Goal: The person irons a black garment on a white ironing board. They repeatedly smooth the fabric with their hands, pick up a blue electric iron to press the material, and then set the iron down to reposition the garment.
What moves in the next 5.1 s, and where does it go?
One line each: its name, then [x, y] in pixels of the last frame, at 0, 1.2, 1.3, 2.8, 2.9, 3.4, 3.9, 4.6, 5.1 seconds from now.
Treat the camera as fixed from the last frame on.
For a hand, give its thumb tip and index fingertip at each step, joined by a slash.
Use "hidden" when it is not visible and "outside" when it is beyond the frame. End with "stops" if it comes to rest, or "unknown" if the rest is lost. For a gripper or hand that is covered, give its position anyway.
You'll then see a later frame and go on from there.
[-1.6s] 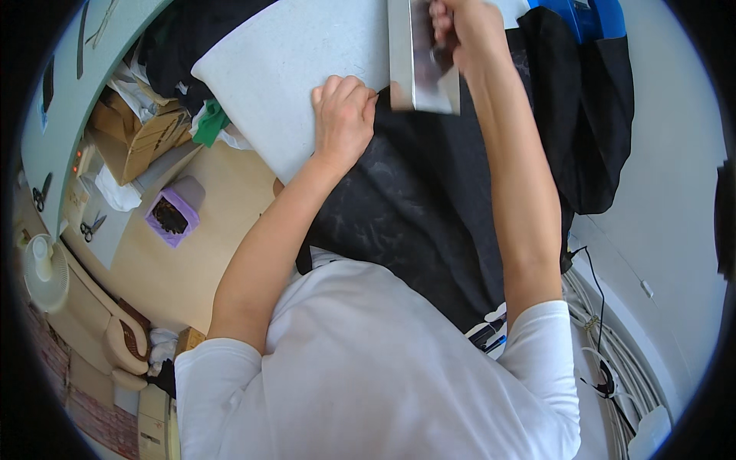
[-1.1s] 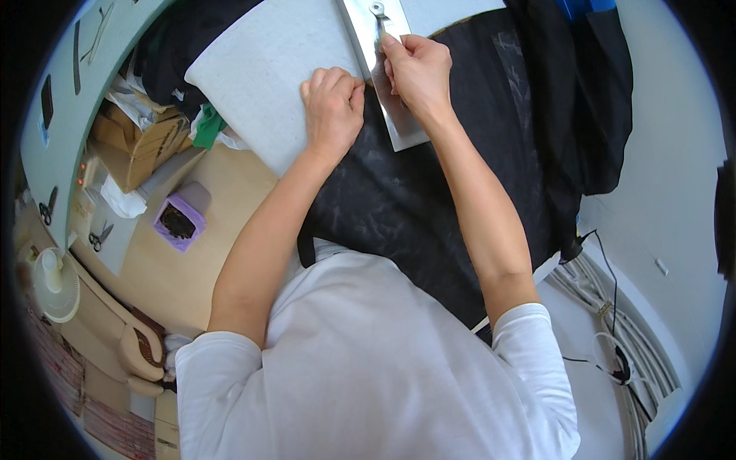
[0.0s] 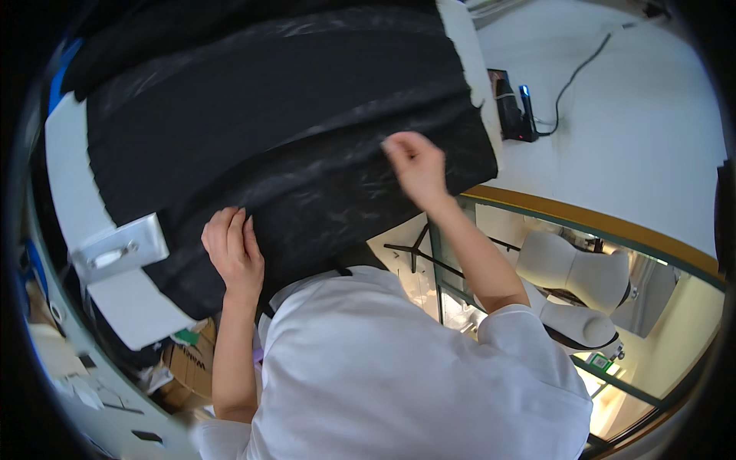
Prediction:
black patterned garment: [282, 132] [374, 90] [379, 88] stops
left hand: [247, 220]/[242, 211] [361, 89]/[356, 88] [381, 93]/[374, 87] [375, 104]/[370, 100] [370, 100]/[364, 101] [359, 94]/[354, 95] [447, 102]/[442, 73] [454, 101]/[447, 72] [458, 95]/[449, 73]
right hand: [388, 145]/[391, 144] [446, 83]/[452, 92] [447, 83]/[453, 91] [454, 79]/[451, 75] [455, 76]/[452, 75] [446, 64]/[447, 70] stops

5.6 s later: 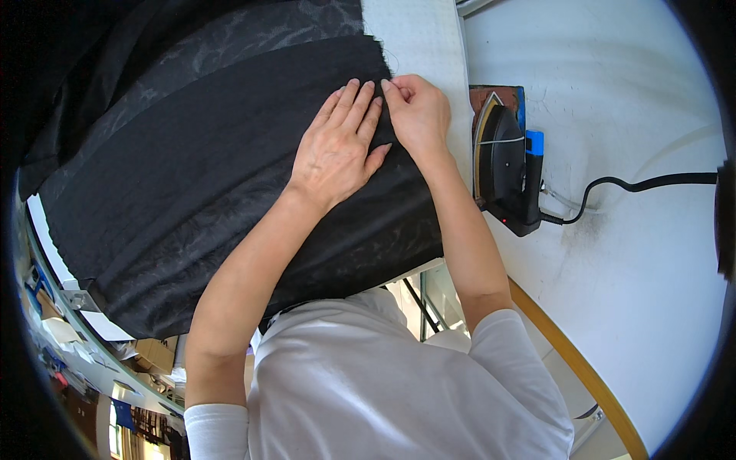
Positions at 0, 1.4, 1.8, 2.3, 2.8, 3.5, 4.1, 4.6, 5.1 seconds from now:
black patterned garment: [236, 155] [205, 187] [193, 200] [202, 193] [191, 201] [183, 207] [200, 190] [198, 181] [215, 178]
left hand: [383, 144]/[377, 99] [382, 152]/[368, 105] [273, 167]/[225, 129] [206, 192]/[163, 176] [209, 193]/[162, 180] [149, 245]/[116, 240] [288, 147]/[271, 104] [184, 217]/[163, 185] [365, 114]/[354, 73]
right hand: [387, 84]/[392, 90] [379, 45]/[401, 20] [386, 46]/[404, 20] [392, 40]/[409, 15] [396, 40]/[412, 16] [397, 40]/[413, 16] [383, 43]/[403, 18] [378, 44]/[402, 19] [367, 47]/[393, 20]

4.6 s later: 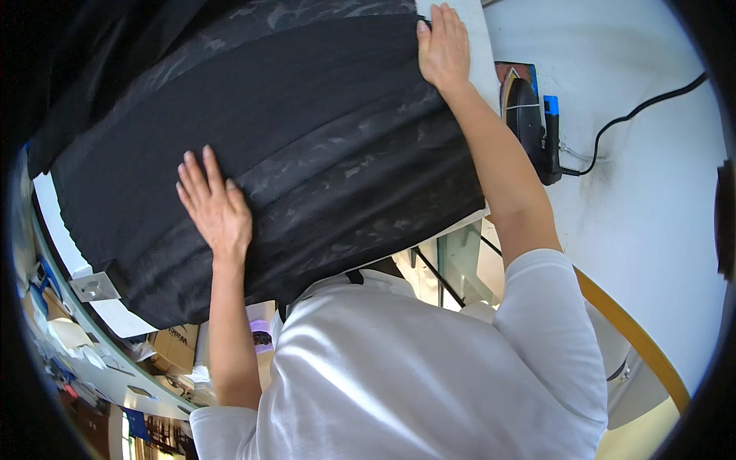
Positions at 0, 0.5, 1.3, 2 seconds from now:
black patterned garment: [253, 138] [270, 136] [228, 173] [223, 182]
left hand: [232, 178]/[211, 144] [415, 80]/[405, 45] [265, 156]/[233, 127] [189, 210]/[147, 221]
right hand: [420, 25]/[437, 5] [412, 26]/[430, 6] [430, 21]/[441, 2] [436, 21]/[445, 3]

